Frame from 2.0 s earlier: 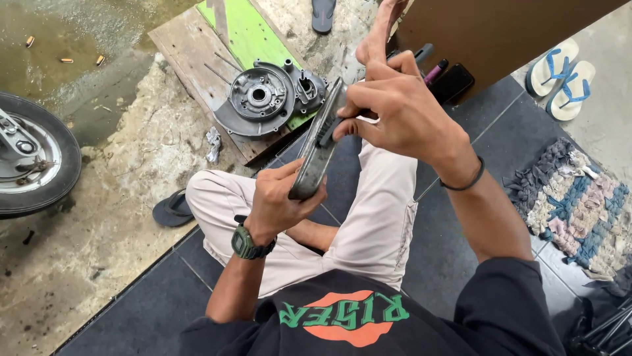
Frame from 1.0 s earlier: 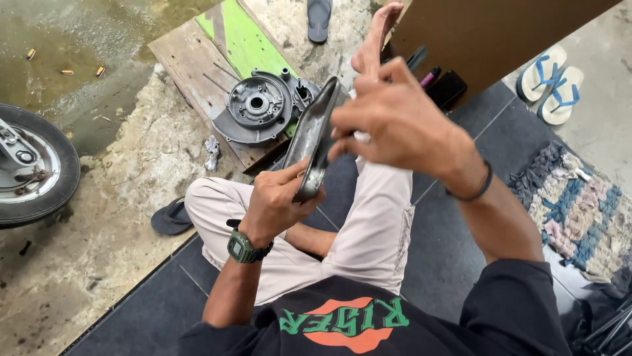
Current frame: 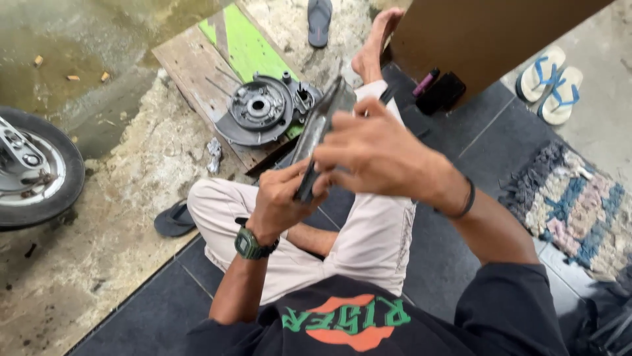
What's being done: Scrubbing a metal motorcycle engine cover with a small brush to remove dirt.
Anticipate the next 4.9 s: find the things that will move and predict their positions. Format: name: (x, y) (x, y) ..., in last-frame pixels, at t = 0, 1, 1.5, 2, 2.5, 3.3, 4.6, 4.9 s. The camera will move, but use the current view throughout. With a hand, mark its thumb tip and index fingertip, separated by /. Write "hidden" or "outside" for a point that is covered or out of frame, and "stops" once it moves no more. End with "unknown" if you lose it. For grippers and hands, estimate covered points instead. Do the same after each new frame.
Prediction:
small black brush: (331, 154) (356, 124) (357, 125) (359, 144) (350, 177) (367, 140) (448, 121) (425, 94)
left hand: (325, 181)/(322, 168) (319, 180)/(312, 173) (320, 181)/(311, 177) (324, 174)/(314, 178) (325, 187)/(316, 185) (327, 188)/(317, 187) (321, 176)/(313, 182) (321, 173)/(314, 178)
right hand: (319, 172)/(335, 168) (324, 146)/(346, 137) (332, 140)/(352, 126) (332, 158)/(350, 146) (323, 189)/(342, 179) (343, 146)/(364, 142) (426, 109)/(444, 87) (408, 83)/(416, 77)

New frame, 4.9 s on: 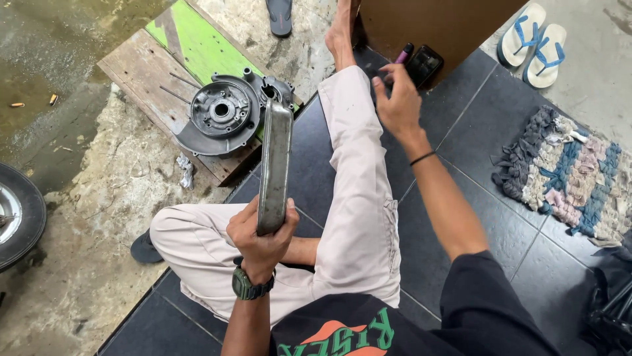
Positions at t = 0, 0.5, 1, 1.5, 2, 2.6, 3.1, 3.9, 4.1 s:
gray metal engine cover: (275, 168) (272, 164) (281, 168) (279, 170) (280, 177) (287, 176) (288, 176) (290, 175) (293, 177)
small black brush: (392, 88) (320, 194) (318, 179) (307, 202) (311, 205) (320, 175) (302, 232) (327, 163) (315, 215)
left hand: (287, 202)/(281, 207) (287, 199)/(280, 197) (290, 205)/(286, 207) (290, 207)/(283, 211) (289, 214)/(287, 219) (292, 215)/(287, 217) (295, 222)/(287, 223) (296, 217)/(291, 220) (296, 218)/(293, 220)
right hand: (373, 80)/(381, 71) (305, 197)/(307, 195) (306, 179)/(314, 185) (302, 199)/(306, 207) (305, 196)/(313, 208) (307, 174)/(317, 179) (294, 232)/(313, 238) (312, 173)/(319, 172) (305, 217)/(316, 219)

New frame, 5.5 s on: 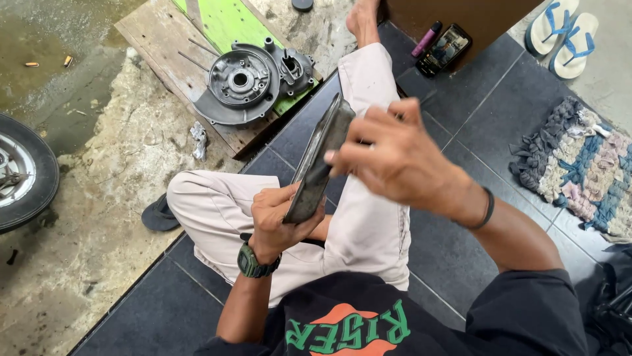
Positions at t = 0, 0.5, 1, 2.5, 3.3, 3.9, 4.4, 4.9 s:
small black brush: (343, 146) (370, 95) (351, 138) (390, 103) (362, 132) (353, 143) (381, 90) (343, 155)
right hand: (334, 161)/(335, 167) (371, 112)/(364, 123) (338, 151)/(343, 164) (345, 139)/(362, 128) (334, 164)/(354, 146) (327, 177)/(348, 160) (350, 115)/(371, 105) (318, 190)/(339, 174)

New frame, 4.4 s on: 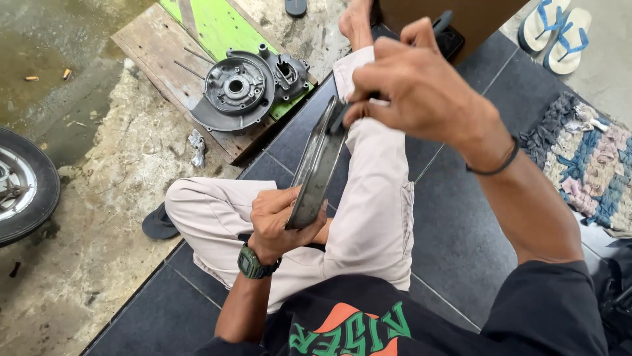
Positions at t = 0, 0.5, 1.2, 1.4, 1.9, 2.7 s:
gray metal engine cover: (318, 163) (311, 165) (306, 150) (303, 146) (296, 141) (290, 116)
small black brush: (372, 87) (337, 153) (383, 85) (352, 107) (338, 134) (366, 127)
left hand: (320, 203)/(313, 202) (318, 204)/(309, 207) (310, 191)/(300, 181) (306, 184)/(289, 204) (247, 148)/(268, 152) (222, 143)/(276, 102)
right hand: (343, 114)/(363, 102) (314, 188)/(334, 172) (370, 87)/(373, 81) (354, 103)/(342, 99) (334, 122)/(323, 122) (358, 128)/(359, 96)

